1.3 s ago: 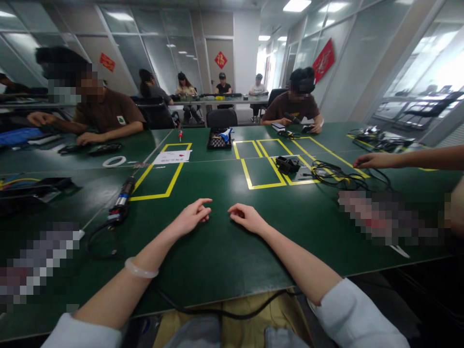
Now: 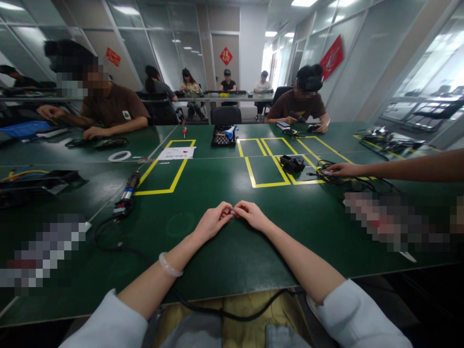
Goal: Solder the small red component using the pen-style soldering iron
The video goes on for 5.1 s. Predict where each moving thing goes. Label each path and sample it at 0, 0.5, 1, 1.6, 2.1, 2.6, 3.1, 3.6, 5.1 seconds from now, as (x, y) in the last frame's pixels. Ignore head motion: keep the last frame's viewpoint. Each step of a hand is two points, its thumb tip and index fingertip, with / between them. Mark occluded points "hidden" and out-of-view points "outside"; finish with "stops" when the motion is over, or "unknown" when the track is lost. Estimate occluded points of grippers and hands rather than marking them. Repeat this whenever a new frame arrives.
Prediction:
black and blue pen-style soldering iron: (128, 192) (128, 192) (130, 191) (160, 192) (214, 196) (221, 197) (220, 197) (220, 195) (136, 191)
left hand: (234, 216)/(234, 211) (214, 205)/(215, 198) (139, 206)/(125, 201) (166, 210)/(157, 199) (217, 218)/(212, 201) (226, 220)/(221, 201) (226, 219)/(221, 200) (229, 214)/(221, 197) (141, 204)/(133, 205)

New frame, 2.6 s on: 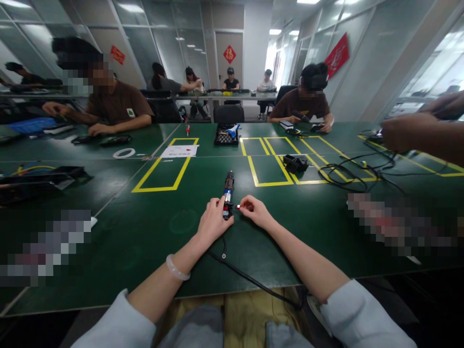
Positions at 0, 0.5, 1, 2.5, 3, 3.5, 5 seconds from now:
black and blue pen-style soldering iron: (228, 194) (227, 194) (227, 193) (145, 187) (143, 190) stops
left hand: (231, 217)/(227, 198) (231, 216)/(226, 197) (235, 211)/(226, 195) (149, 200)/(140, 201) (232, 209)/(236, 203) (233, 217)/(234, 209) (147, 207)/(139, 197)

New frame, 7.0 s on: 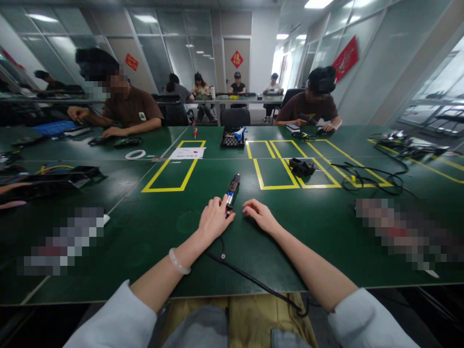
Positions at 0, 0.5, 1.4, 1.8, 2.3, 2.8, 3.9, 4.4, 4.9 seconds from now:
black and blue pen-style soldering iron: (231, 195) (165, 188) (149, 189) (149, 189) (149, 189) (149, 189) (158, 186) (212, 192) (247, 201)
small red component: hidden hidden (177, 196) (234, 213) (240, 215) (243, 213) (243, 213) (247, 214) (245, 217)
left hand: (233, 213)/(227, 196) (167, 202)/(159, 192) (178, 191)/(178, 191) (234, 212)/(231, 212) (241, 220)/(242, 212) (243, 217)/(244, 214) (162, 201)/(151, 194) (209, 209)/(203, 195) (243, 223)/(240, 203)
right hand: (247, 208)/(243, 208) (245, 212)/(242, 210) (244, 213)/(241, 211) (241, 219)/(239, 211) (242, 219)/(242, 215) (244, 217)/(244, 212) (246, 217)/(246, 213) (247, 217)/(248, 214) (248, 220)/(250, 217)

